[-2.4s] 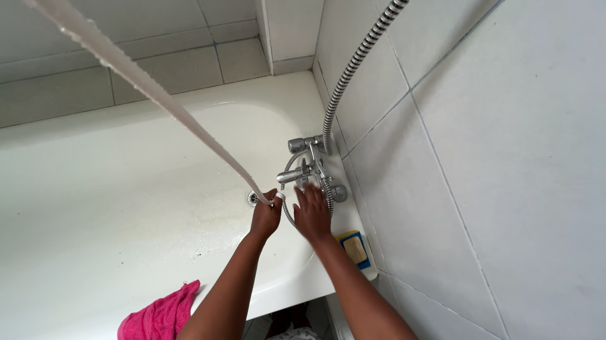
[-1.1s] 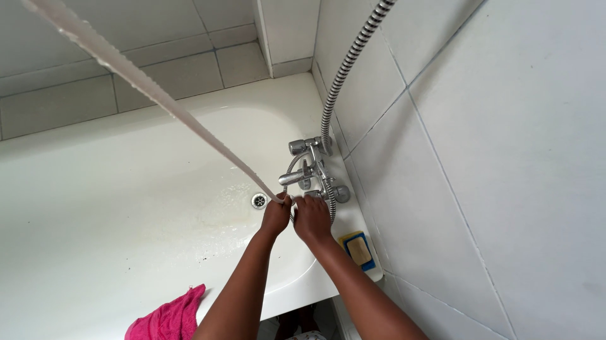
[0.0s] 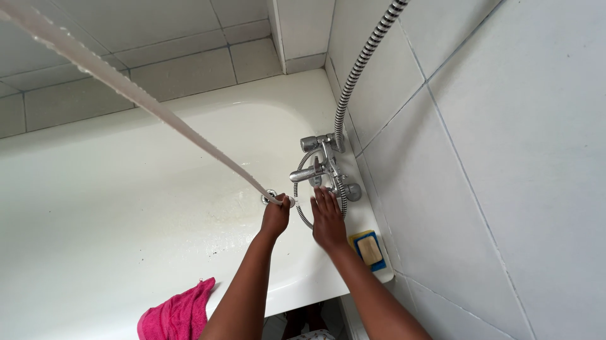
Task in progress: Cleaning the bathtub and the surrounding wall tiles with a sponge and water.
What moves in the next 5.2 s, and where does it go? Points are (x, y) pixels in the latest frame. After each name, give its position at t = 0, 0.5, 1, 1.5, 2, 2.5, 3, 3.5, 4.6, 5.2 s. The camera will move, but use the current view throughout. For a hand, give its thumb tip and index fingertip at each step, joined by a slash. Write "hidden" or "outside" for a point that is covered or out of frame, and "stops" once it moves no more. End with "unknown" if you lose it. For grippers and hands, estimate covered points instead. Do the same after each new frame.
white rubber hose: (175, 123) (182, 122) (172, 124) (176, 122) (179, 117) (148, 140) (118, 168) (126, 153) (180, 111) (135, 162)
left hand: (288, 196)/(288, 196) (287, 197)/(285, 195) (286, 197)/(289, 204) (290, 197)/(289, 196) (289, 195)/(290, 199) (287, 208)/(285, 204) (280, 222)/(278, 216) (276, 223)/(274, 223) (273, 208)/(276, 225) (283, 210)/(268, 217)
right hand: (317, 213)/(312, 198) (299, 191)/(313, 195) (310, 203)/(310, 195) (301, 188)/(312, 196) (300, 198)/(307, 201) (296, 192)/(293, 189) (283, 203)/(281, 214) (272, 213)/(266, 224) (284, 207)/(274, 219) (285, 217)/(278, 215)

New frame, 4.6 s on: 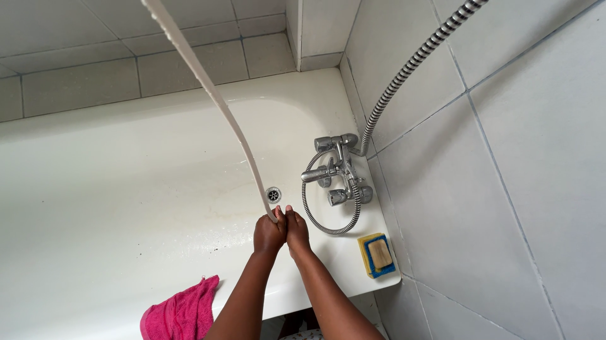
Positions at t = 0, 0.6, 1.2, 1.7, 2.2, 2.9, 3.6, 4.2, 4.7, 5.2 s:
white rubber hose: (225, 111) (166, 161) (227, 115) stops
yellow and blue sponge: (377, 255) (377, 255) (377, 255) (361, 246) (300, 229) (300, 217) (299, 218) (316, 226) stops
beige soap bar: (380, 253) (380, 253) (380, 253) (371, 240) (310, 235) hidden hidden hidden (364, 250) (369, 228)
left hand: (280, 208)/(281, 225) (289, 211)/(273, 216) (311, 225)/(299, 223) (346, 242)/(342, 244) (289, 219)/(305, 219) (295, 205)/(303, 208) (296, 210)/(294, 209) (320, 218)/(313, 222) (329, 213)/(318, 218) (318, 218)/(312, 214)
right hand: (289, 207)/(279, 219) (289, 217)/(282, 215) (348, 245)/(352, 230) (356, 245)/(370, 226) (303, 235)/(309, 217) (309, 184)/(290, 192) (315, 217)/(302, 222) (333, 229)/(316, 231) (370, 236)/(367, 240) (366, 242)/(384, 235)

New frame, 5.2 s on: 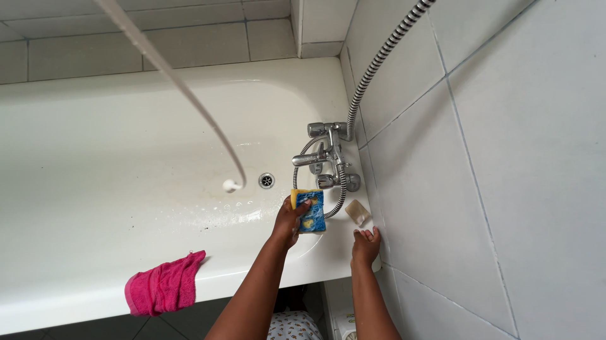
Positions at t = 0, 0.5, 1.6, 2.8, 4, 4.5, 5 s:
yellow and blue sponge: (309, 211) (297, 224) (160, 314) outside (289, 260) (312, 293) (320, 288)
beige soap bar: (358, 212) (358, 212) (358, 212) (358, 212) (333, 207) (338, 291) (339, 275)
pink cloth: (164, 286) (164, 286) (159, 280) (345, 298) (303, 270) stops
left hand: (309, 201)/(304, 197) (286, 207)/(289, 217) (162, 297)/(156, 296) (324, 326)/(330, 303) (288, 260)/(283, 251) (311, 293)/(301, 276) (318, 288)/(310, 277)
right hand: (356, 231)/(374, 226) (298, 222)/(298, 212) (171, 303)/(169, 301) outside/(373, 337) (332, 213)/(338, 204) (329, 285)/(331, 284) (341, 282)/(344, 274)

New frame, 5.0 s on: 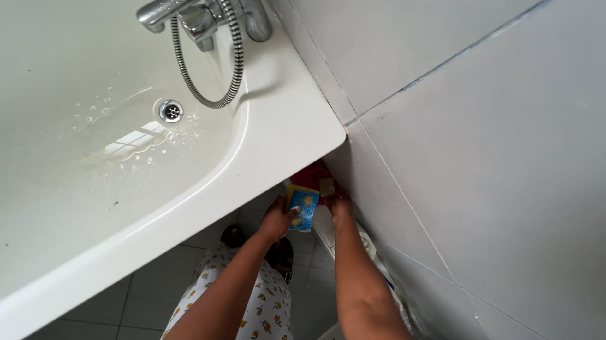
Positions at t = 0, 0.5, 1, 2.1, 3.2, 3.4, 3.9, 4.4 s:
yellow and blue sponge: (302, 208) (297, 197) (294, 136) (239, 80) (239, 88) (221, 115) (118, 204) (262, 133)
beige soap bar: (328, 187) hidden hidden hidden (299, 190) stops
left hand: (300, 209)/(289, 200) (290, 216)/(280, 191) (254, 165)/(255, 133) (245, 141)/(227, 124) (238, 160)/(209, 134) (238, 163)/(211, 133) (142, 240)/(110, 212) (253, 196)/(225, 162)
right hand: (332, 193)/(333, 185) (287, 206)/(314, 178) (279, 144)/(287, 130) (240, 101)/(231, 79) (246, 109)/(224, 74) (233, 137)/(204, 118) (111, 225)/(98, 206) (270, 151)/(247, 124)

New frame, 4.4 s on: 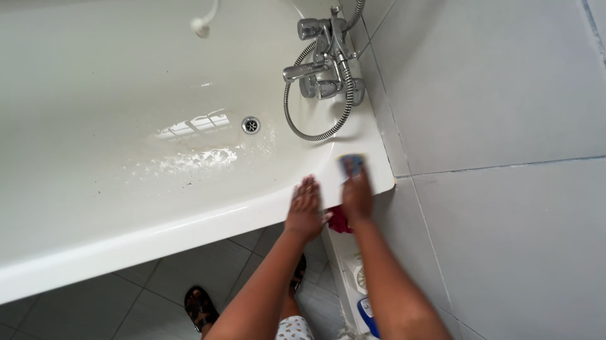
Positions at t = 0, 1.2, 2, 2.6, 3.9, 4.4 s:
yellow and blue sponge: (352, 166) (33, 248) (157, 216) outside outside outside
left hand: (332, 212)/(315, 181) (38, 262)/(38, 244) (92, 257)/(89, 231) outside outside outside
right hand: (352, 181)/(346, 157) (34, 261)/(23, 245) (157, 223)/(154, 205) outside outside outside

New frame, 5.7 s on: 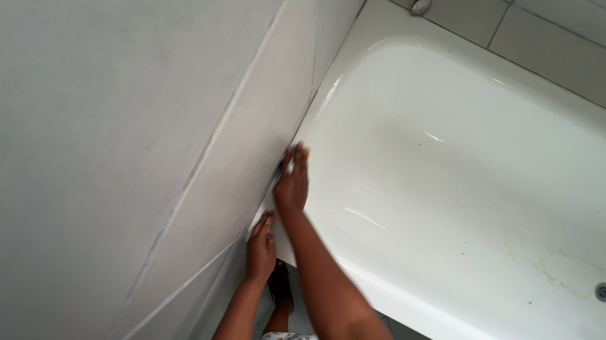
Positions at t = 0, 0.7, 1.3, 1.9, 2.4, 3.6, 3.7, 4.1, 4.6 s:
yellow and blue sponge: (294, 162) (299, 169) (336, 74) (354, 61) (375, 8) outside outside outside outside
left hand: (266, 235)/(269, 212) (299, 212)/(285, 183) (312, 150)/(312, 126) (335, 110)/(331, 85) (365, 62)/(356, 28) (348, 39)/(344, 17) (346, 37)/(344, 15) (346, 34)/(346, 12) (346, 31)/(346, 8)
right hand: (292, 175)/(289, 147) (277, 187)/(288, 161) (335, 88)/(327, 65) (337, 84)/(344, 54) (365, 19)/outside outside outside outside outside

